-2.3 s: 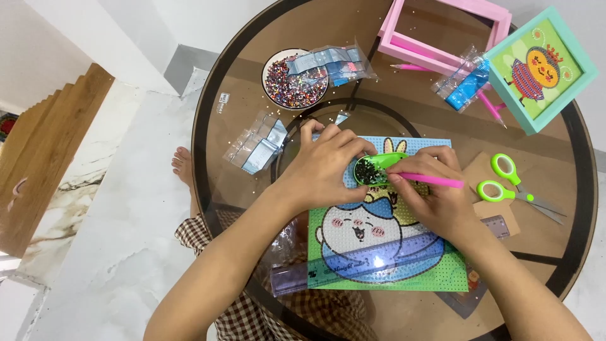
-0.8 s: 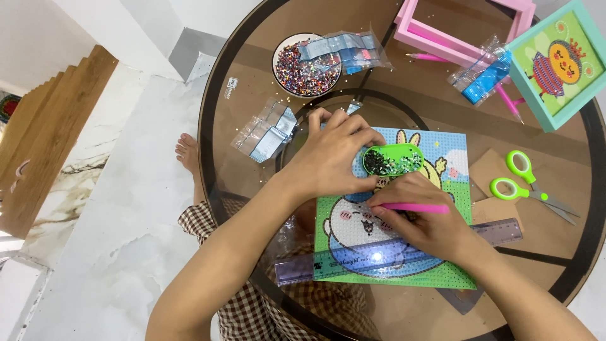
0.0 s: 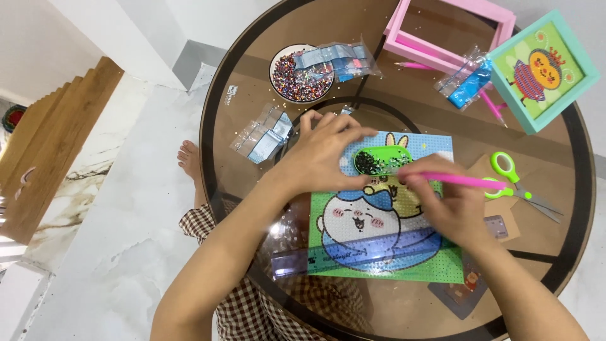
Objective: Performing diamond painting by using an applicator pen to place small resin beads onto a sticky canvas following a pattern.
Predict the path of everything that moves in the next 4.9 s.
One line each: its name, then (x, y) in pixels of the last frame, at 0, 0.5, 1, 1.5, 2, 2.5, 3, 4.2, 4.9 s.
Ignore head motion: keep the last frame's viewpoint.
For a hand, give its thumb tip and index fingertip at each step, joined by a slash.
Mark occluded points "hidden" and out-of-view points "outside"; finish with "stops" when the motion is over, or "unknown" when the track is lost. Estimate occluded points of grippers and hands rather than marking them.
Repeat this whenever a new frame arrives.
pink applicator pen: (449, 179) (474, 172) (471, 170) (441, 154) (422, 168) (413, 171) (407, 173) (388, 201) (383, 200)
right hand: (405, 178)/(402, 174) (436, 154)/(433, 153) (441, 149)/(433, 148) (422, 147)/(424, 144) (398, 166)/(397, 157) (394, 166)/(388, 162) (388, 167)/(382, 166) (366, 199)/(360, 196) (363, 198)/(357, 197)

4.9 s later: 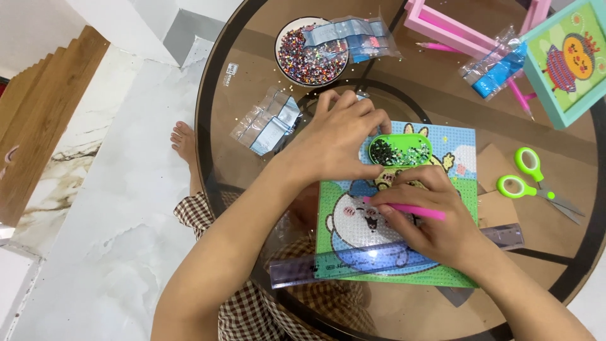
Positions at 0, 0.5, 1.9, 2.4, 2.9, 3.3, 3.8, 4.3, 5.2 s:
pink applicator pen: (405, 207) (523, 160) (521, 162) (528, 147) (514, 152) (547, 135) (501, 154) (553, 177) (467, 173)
green bead tray: (400, 151) (418, 170) (418, 170) (418, 170) (418, 170) (418, 170) (410, 153) (410, 128) (417, 170)
left hand: (378, 170)/(381, 137) (358, 242)/(364, 202) outside/(405, 330) unknown
right hand: (382, 203)/(375, 201) (513, 175)/(506, 205) (516, 175)/(516, 210) (516, 159)/(526, 198) (508, 165)/(518, 202) (511, 143)/(500, 165) (445, 158)/(455, 149) (494, 155)/(493, 154) (426, 170)/(426, 163)

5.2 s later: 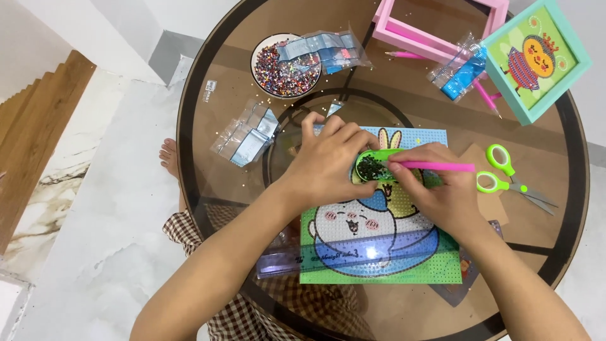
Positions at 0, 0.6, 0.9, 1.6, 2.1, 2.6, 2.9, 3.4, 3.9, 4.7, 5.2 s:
pink applicator pen: (429, 166) (426, 163) (427, 163) (409, 180) (389, 193) (385, 194) (383, 193) (459, 160) (494, 189) (486, 170) (501, 158)
green bead tray: (383, 166) (382, 165) (381, 165) (374, 142) (373, 141) (373, 141) (373, 140) (369, 148) (368, 157) stops
translucent purple ruler: (379, 249) (379, 249) (379, 249) (379, 249) (379, 249) (379, 249) (379, 249) (379, 249) (386, 252) (381, 219) (384, 247)
left hand: (374, 182)/(371, 150) (372, 184)/(372, 150) (370, 183)/(372, 150) (365, 163)/(362, 129) (363, 162)/(362, 128) (362, 160)/(360, 128) (363, 158)/(360, 127) (361, 170)/(358, 133) (300, 296)/(318, 261) (296, 249)/(313, 227) (353, 209)/(353, 160)
right hand: (392, 166)/(391, 159) (391, 160)/(388, 158) (391, 161)/(389, 157) (373, 190)/(370, 187) (356, 199)/(352, 192) (351, 202)/(349, 191) (351, 199)/(348, 190) (405, 165)/(399, 166) (464, 196)/(481, 200) (461, 202)/(483, 188) (491, 135)/(457, 147)

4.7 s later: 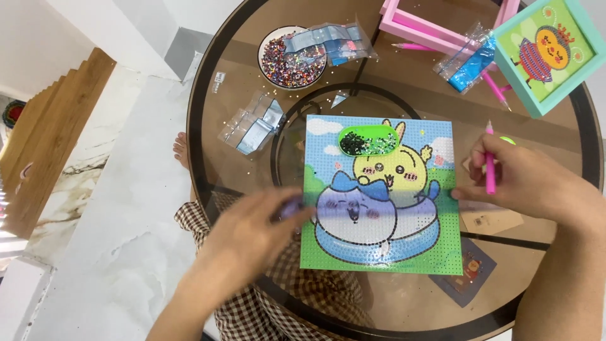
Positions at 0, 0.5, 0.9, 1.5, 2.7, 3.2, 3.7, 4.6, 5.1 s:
pink applicator pen: (490, 158) (503, 142) (465, 165) (429, 174) (524, 226) (491, 210) (487, 208) (553, 208) (542, 211)
green bead tray: (367, 141) (367, 141) (373, 144) (382, 159) (387, 155) (388, 150) (388, 150) (392, 161) (384, 166)
translucent purple ruler: (381, 204) (384, 230) stops
left hand: (297, 227)/(313, 206) (352, 191)/(353, 142) (374, 166)/(367, 123) (380, 177)/(381, 140) (388, 175)/(386, 139) (387, 170)/(385, 136) (388, 169)/(386, 135) (384, 177)/(389, 141) (380, 182)/(379, 146)
right hand: (464, 190)/(486, 176) (492, 119)/(459, 133) (438, 150)/(436, 151) (399, 151)/(399, 167) (510, 204)/(476, 215) (473, 185)/(456, 208) (469, 182)/(451, 204) (497, 171)/(478, 195) (522, 169)/(504, 173)

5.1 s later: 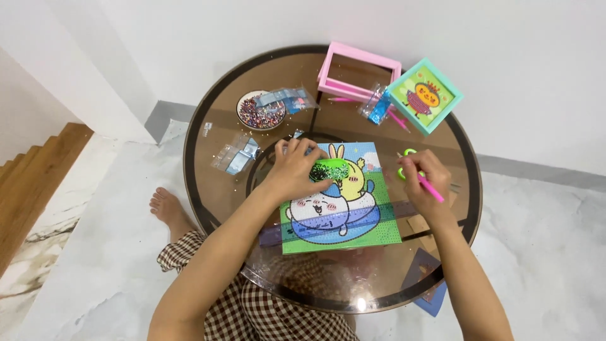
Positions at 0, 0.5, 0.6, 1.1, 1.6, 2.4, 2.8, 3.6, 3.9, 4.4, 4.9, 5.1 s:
pink applicator pen: (422, 180) (416, 182) (414, 181) (373, 142) (361, 155) (357, 157) (363, 155) (387, 174) (385, 174) (384, 174) (418, 155) (412, 168)
green bead tray: (329, 170) (324, 170) (324, 169) (325, 166) (332, 172) (332, 172) (333, 173) (330, 170) (330, 169) (330, 169) (318, 166) (313, 160)
left hand: (328, 183)/(324, 159) (324, 182)/(319, 159) (324, 182)/(320, 159) (325, 179)/(323, 155) (332, 184)/(331, 159) (335, 183)/(333, 159) (334, 184)/(332, 159) (331, 181)/(330, 158) (331, 180)/(330, 158) (331, 181)/(330, 158) (322, 178)/(316, 156) (314, 176)/(306, 146)
right hand: (405, 157)/(398, 162) (399, 159)/(393, 162) (397, 160)/(391, 163) (367, 137)/(360, 123) (346, 157)/(346, 155) (342, 159)/(342, 157) (349, 156)/(348, 155) (374, 172)/(373, 175) (372, 172)/(371, 175) (369, 172)/(370, 175) (404, 157)/(400, 160) (399, 168)/(401, 171)

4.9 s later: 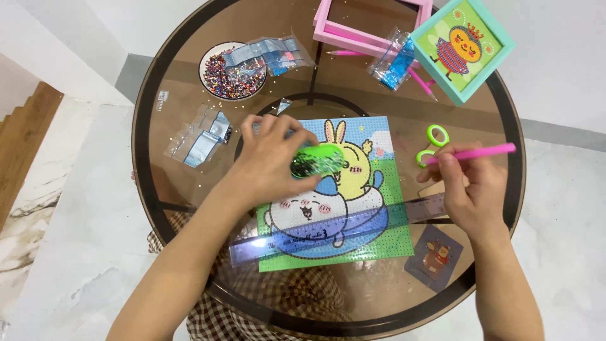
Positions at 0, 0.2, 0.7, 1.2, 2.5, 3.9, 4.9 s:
pink applicator pen: (468, 153) (455, 171) (440, 201) (429, 172) (413, 188) (446, 172) (431, 174)
green bead tray: (317, 161) (308, 158) (302, 159) (302, 159) (363, 162) (361, 164) (358, 158)
translucent purple ruler: (341, 228) (341, 228) (334, 235) (330, 221) (335, 237) stops
left hand: (322, 179)/(315, 145) (309, 183)/(298, 137) (245, 283)/(267, 256) (247, 282)/(265, 248) (353, 178)/(348, 147) (354, 180)/(348, 147) (351, 174)/(344, 142)
right hand: (444, 156)/(436, 157) (434, 170)/(437, 174) (410, 211)/(429, 193) (409, 190)/(414, 172) (384, 178)/(376, 175) (422, 174)/(413, 175) (406, 175)/(396, 177)

